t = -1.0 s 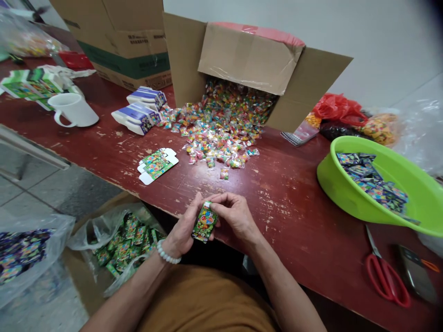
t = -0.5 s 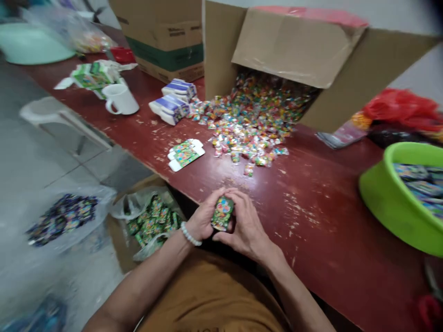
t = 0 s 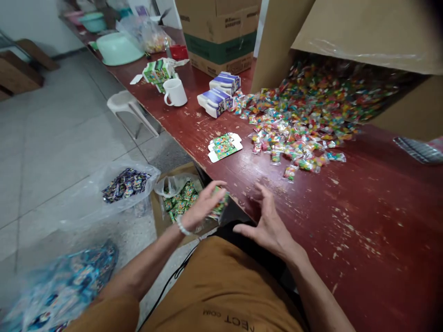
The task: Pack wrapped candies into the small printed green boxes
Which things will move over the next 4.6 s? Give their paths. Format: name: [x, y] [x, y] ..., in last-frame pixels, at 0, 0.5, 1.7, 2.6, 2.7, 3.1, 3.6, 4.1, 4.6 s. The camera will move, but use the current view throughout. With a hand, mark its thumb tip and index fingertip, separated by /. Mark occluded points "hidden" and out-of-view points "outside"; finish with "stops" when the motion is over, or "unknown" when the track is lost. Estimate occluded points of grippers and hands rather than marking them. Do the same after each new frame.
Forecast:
small printed green box with white flaps: [224, 145] [225, 143] [263, 209] [268, 224] [268, 226] [266, 213] [281, 208] [284, 223] [280, 226]
left hand: [226, 193]/[226, 187] [225, 151]/[219, 138] [270, 232]/[271, 231] [276, 233]/[272, 245] [279, 240]/[270, 251] [282, 227]/[275, 232] [281, 213]/[274, 184] [280, 207]/[273, 201] [282, 209]/[271, 194]
right hand: [239, 222]/[255, 185] [258, 204]/[255, 201] [267, 210]/[279, 182] [277, 229]/[275, 225] [275, 233]/[274, 224] [277, 212]/[279, 199] [289, 200]/[295, 191] [288, 203]/[287, 208] [288, 206]/[287, 207]

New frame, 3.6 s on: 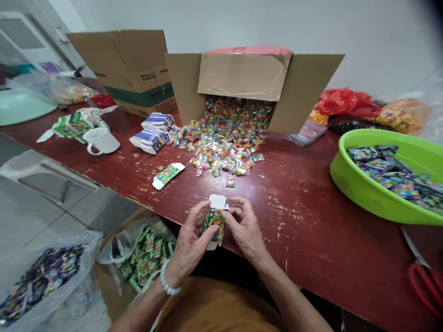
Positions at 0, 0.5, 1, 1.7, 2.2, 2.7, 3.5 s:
small printed green box with white flaps: [215, 222] [220, 236] [216, 240] [216, 235] [208, 216] [198, 208] [216, 226]
colorful wrapped candy: [230, 182] [230, 182] [230, 182] [230, 182] [231, 185] [225, 200] [224, 213]
left hand: [219, 226]/[210, 203] [217, 222]/[214, 218] [217, 223]/[210, 212] [212, 213]/[231, 220] [212, 205]/[211, 200] [199, 204]/[192, 197] [223, 234]/[226, 214]
right hand: [223, 212]/[229, 202] [223, 214]/[227, 219] [223, 217]/[226, 218] [219, 216]/[221, 219] [226, 192]/[223, 187] [225, 194]/[224, 193] [226, 205]/[221, 201]

